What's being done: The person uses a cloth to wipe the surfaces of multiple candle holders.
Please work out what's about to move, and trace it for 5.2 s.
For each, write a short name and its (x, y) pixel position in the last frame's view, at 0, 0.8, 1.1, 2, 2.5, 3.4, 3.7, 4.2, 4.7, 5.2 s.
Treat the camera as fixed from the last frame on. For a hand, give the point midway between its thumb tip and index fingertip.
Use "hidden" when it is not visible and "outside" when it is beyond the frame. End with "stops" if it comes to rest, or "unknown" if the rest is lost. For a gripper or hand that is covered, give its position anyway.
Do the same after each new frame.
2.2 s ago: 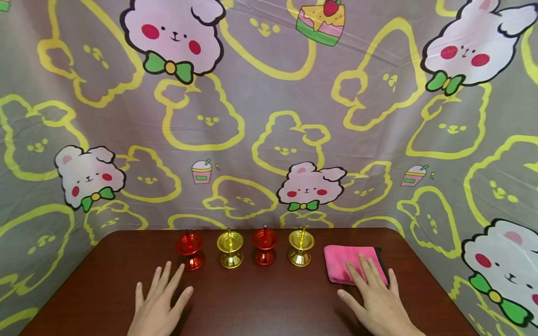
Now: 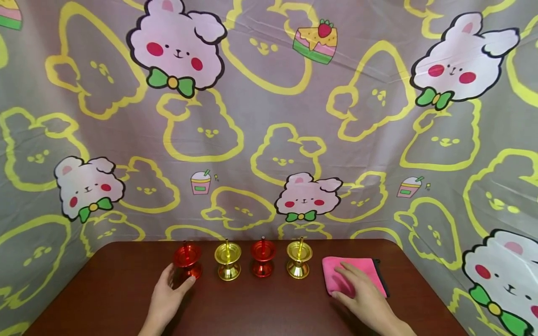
red metallic candle holder: (188, 261) (188, 262) (187, 261) (188, 263) (185, 269) (218, 296) (240, 308) (264, 318) stops
pink cloth: (353, 275) (353, 275) (353, 275) (353, 276) (353, 278) (327, 294) (315, 307) (296, 304) (289, 310) (289, 309)
left hand: (182, 271) (188, 263) (188, 262) (189, 265) (188, 269) (221, 292) (243, 305) (265, 318) stops
right hand: (333, 283) (333, 286) (335, 284) (337, 287) (338, 287) (321, 288) (307, 286) (291, 282) (284, 295) (277, 310)

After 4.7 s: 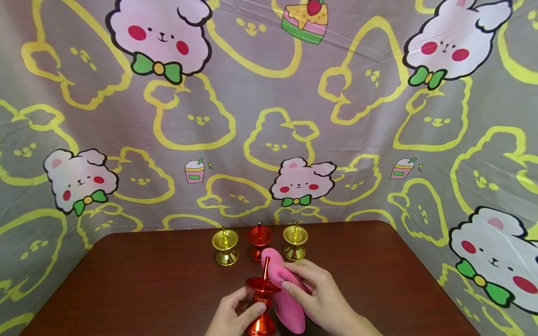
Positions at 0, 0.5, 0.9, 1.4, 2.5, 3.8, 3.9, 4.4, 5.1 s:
left hand: (263, 301) (265, 303) (268, 305) (270, 304) (267, 304) (275, 315) (274, 313) (275, 307) (268, 303)
right hand: (279, 279) (273, 292) (273, 297) (274, 298) (270, 293) (282, 305) (282, 304) (279, 299) (277, 292)

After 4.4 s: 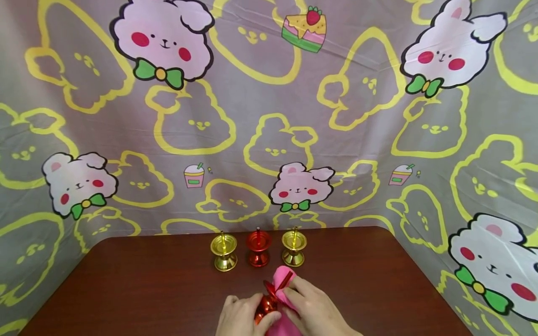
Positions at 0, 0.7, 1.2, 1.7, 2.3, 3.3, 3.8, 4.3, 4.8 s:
pink cloth: (284, 299) (281, 298) (277, 296) (280, 297) (280, 297) (275, 297) (270, 299) (272, 299) (275, 296)
right hand: (278, 304) (276, 297) (274, 303) (274, 302) (275, 301) (270, 296) (266, 300) (269, 299) (275, 300)

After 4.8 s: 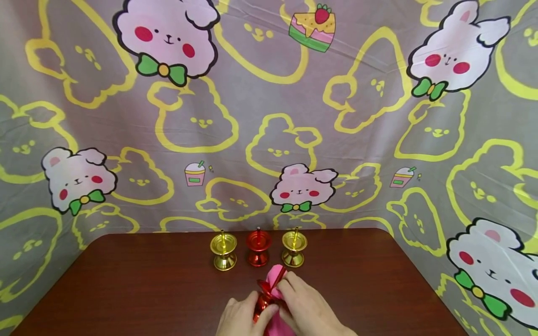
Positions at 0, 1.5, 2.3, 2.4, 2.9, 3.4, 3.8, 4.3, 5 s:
pink cloth: (277, 298) (275, 299) (280, 298) (280, 298) (282, 301) (279, 299) (278, 297) (280, 293) (280, 286)
left hand: (270, 308) (270, 315) (270, 307) (269, 306) (265, 309) (262, 308) (264, 307) (264, 304) (261, 300)

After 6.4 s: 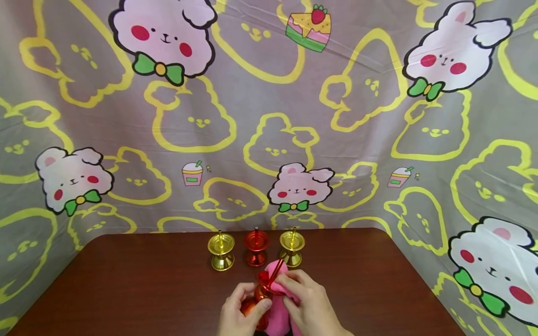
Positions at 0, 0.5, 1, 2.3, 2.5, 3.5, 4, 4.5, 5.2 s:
red metallic candle holder: (261, 295) (260, 294) (263, 304) (263, 299) (266, 300) (265, 300) (263, 293) (260, 290) (259, 284)
pink cloth: (280, 298) (278, 295) (272, 284) (275, 281) (276, 282) (272, 280) (276, 277) (276, 280) (283, 294)
left hand: (266, 296) (267, 296) (265, 305) (268, 296) (264, 297) (269, 304) (268, 298) (264, 293) (260, 285)
right hand: (278, 289) (278, 294) (277, 292) (274, 300) (276, 294) (274, 295) (272, 297) (269, 289) (282, 273)

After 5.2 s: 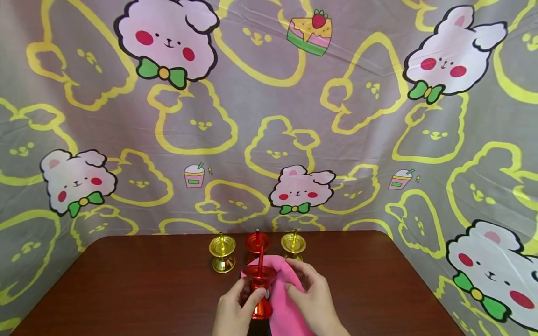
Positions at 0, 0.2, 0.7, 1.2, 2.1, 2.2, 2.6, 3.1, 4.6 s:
red metallic candle holder: (260, 286) (257, 283) (254, 283) (261, 291) (260, 286) (260, 286) (260, 288) (263, 288) (266, 298)
pink cloth: (284, 296) (283, 300) (279, 301) (277, 304) (273, 303) (273, 303) (273, 300) (279, 306) (279, 306)
left hand: (261, 286) (258, 282) (253, 282) (260, 290) (260, 288) (260, 287) (260, 290) (258, 289) (260, 300)
right hand: (283, 275) (282, 280) (275, 282) (272, 288) (269, 287) (269, 287) (267, 290) (271, 291) (273, 298)

